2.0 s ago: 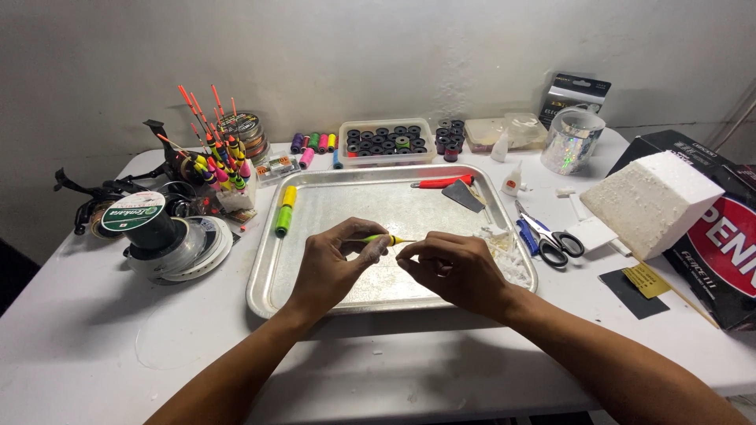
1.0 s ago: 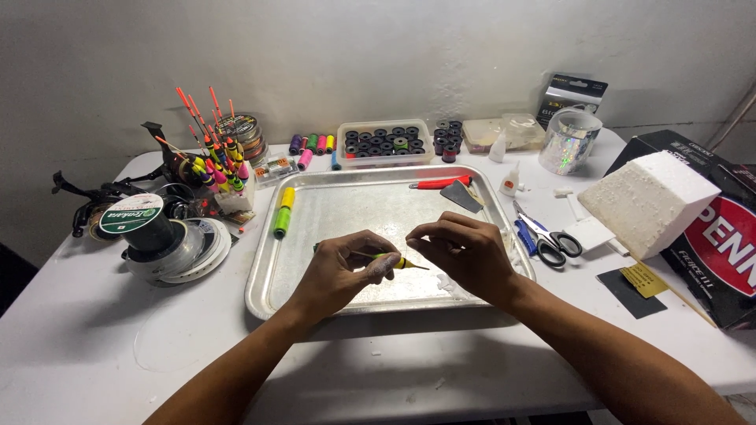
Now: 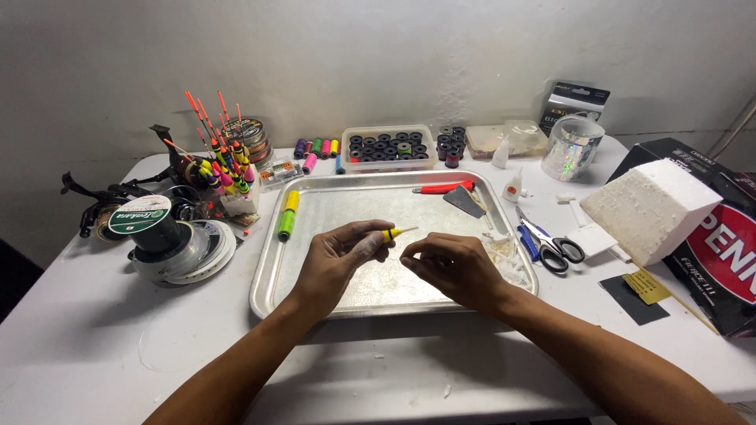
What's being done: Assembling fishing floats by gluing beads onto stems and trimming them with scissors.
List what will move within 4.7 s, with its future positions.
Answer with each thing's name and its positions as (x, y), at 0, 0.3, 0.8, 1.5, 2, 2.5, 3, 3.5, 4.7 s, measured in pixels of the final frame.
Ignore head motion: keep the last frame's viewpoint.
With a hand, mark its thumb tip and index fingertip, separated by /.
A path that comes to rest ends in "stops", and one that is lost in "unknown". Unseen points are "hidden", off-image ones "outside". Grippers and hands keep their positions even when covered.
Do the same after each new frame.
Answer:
green and yellow fishing float: (385, 236) (375, 225) (389, 236) (398, 246) (396, 251) (389, 238) (382, 232) (375, 226) (381, 247)
left hand: (380, 238)/(390, 224) (370, 227)/(379, 214) (384, 239)/(392, 224) (398, 255)/(400, 234) (397, 265)/(399, 246) (391, 250)/(389, 233) (383, 243)/(381, 227) (377, 238)/(374, 219) (391, 261)/(370, 220)
right hand: (409, 260)/(402, 255) (404, 264)/(398, 255) (403, 247)/(402, 219) (409, 248)/(406, 237) (406, 253)/(405, 243) (401, 250)/(398, 234) (410, 245)/(405, 237) (417, 248)/(413, 240) (409, 273)/(404, 267)

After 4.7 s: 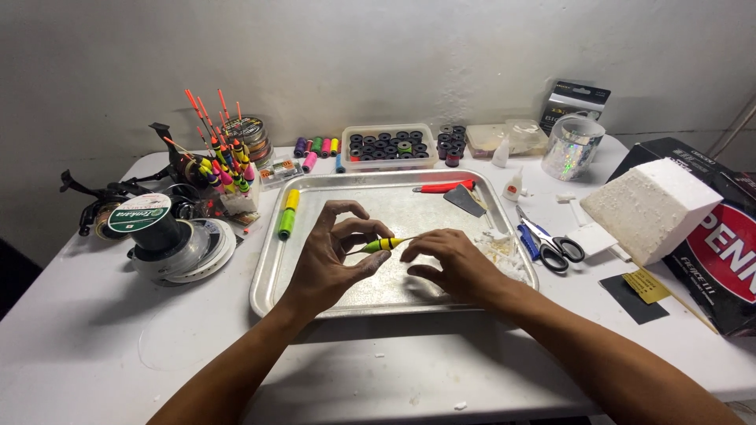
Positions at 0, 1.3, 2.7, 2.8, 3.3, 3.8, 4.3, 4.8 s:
green and yellow fishing float: (382, 244) (383, 252) (388, 257) stops
small white glue bottle with red label: (514, 187) (472, 195) (427, 229) (427, 229) (424, 237) (452, 199) (509, 162) (522, 180)
left hand: (391, 258)/(370, 217) (390, 263)/(374, 228) (395, 267)/(380, 233) (394, 267)/(380, 233) (395, 271)/(382, 234) (395, 266)/(380, 232) (395, 267)/(379, 233) (395, 265)/(385, 230)
right hand: (409, 270)/(404, 264) (474, 191)/(469, 162) (426, 234)/(423, 223) (426, 235)/(422, 223) (421, 243)/(415, 225) (458, 197)/(451, 195) (507, 165)/(516, 154) (519, 182)/(529, 165)

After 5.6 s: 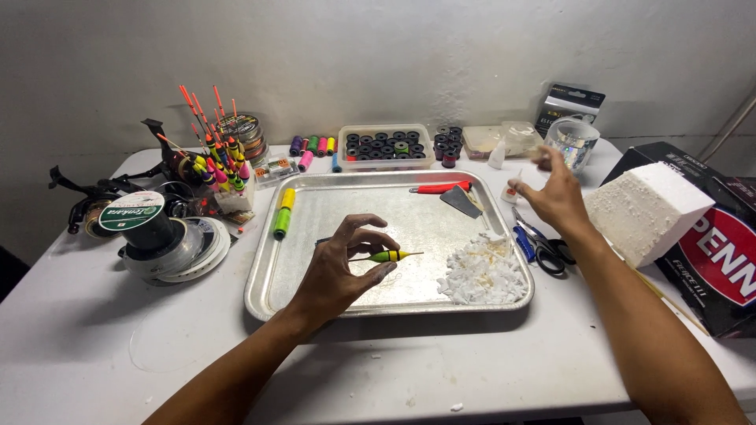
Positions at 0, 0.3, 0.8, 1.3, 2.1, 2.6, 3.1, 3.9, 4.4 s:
green and yellow fishing float: (389, 255) (390, 254) (390, 246) (391, 245) (391, 241) (389, 238) (382, 234) (374, 226) (368, 221)
left hand: (395, 266)/(387, 223) (398, 264)/(391, 221) (397, 256)/(386, 217) (396, 259)/(385, 220) (394, 254)/(394, 233) (391, 250)/(394, 228) (385, 242)/(386, 223) (378, 238)/(376, 222) (372, 233)/(371, 217)
right hand: (512, 184)/(539, 150) (471, 202)/(461, 182) (397, 258)/(393, 242) (397, 254)/(395, 246) (396, 254)/(394, 247) (397, 257)/(395, 249) (399, 261)/(395, 252) (543, 245)/(556, 234) (554, 257)/(556, 235)

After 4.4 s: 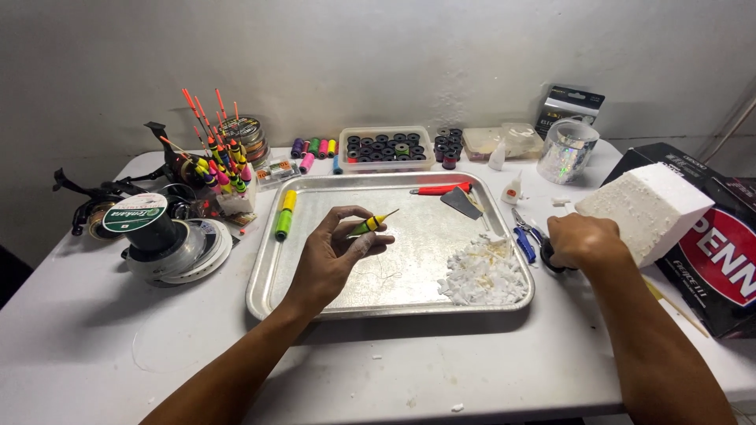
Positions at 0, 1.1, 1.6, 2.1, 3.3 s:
green and yellow fishing float: (369, 224) (369, 225) (370, 226) (370, 227) (358, 213)
black-handled scissors: (545, 246) (405, 262) (406, 263) (407, 265) (401, 297)
left hand: (372, 237)/(372, 220) (374, 237)/(371, 212) (374, 236)/(373, 213) (375, 239)/(374, 215) (355, 221)/(356, 212)
right hand: (555, 259)/(557, 238) (412, 251)/(385, 263) (413, 252)/(386, 263) (410, 254)/(387, 263) (418, 291)/(408, 291)

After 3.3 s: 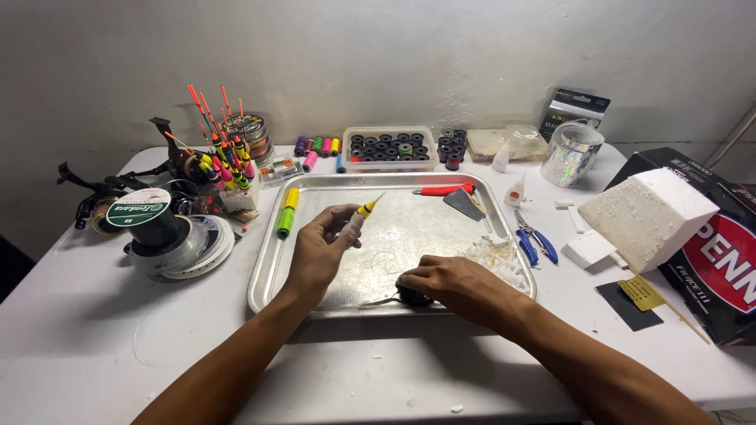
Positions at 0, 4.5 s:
green and yellow fishing float: (363, 211) (388, 231)
left hand: (359, 219)/(361, 210) (386, 240)/(384, 220)
right hand: (422, 291)/(411, 290) (637, 272)/(688, 236)

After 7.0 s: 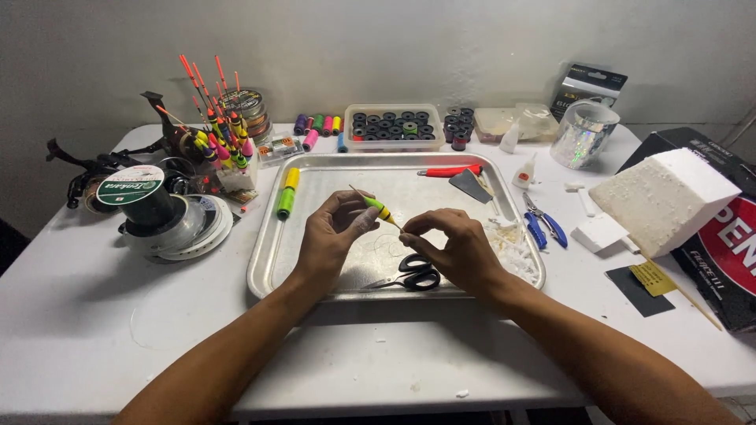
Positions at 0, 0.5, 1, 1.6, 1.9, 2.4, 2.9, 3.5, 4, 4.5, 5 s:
green and yellow fishing float: (378, 209) (345, 190) (343, 196) (344, 198) (346, 199) (356, 201) (340, 186) (324, 184) (337, 192) (369, 209) (375, 210)
left hand: (376, 210)/(371, 196) (351, 193)/(349, 181) (344, 197)/(356, 187) (346, 199)/(357, 190) (347, 201)/(357, 189) (354, 202)/(359, 184) (335, 185)/(334, 158) (318, 174)/(318, 150) (331, 183)/(335, 162) (369, 209)/(364, 180) (371, 209)/(363, 178)
right hand: (405, 235)/(402, 225) (412, 241)/(408, 237) (379, 237)/(374, 237) (372, 246)/(375, 245) (381, 232)/(379, 227) (402, 199)/(398, 193) (361, 206)/(358, 199) (336, 212)/(325, 194) (360, 207)/(352, 197) (387, 226)/(377, 216) (381, 235)/(374, 216)

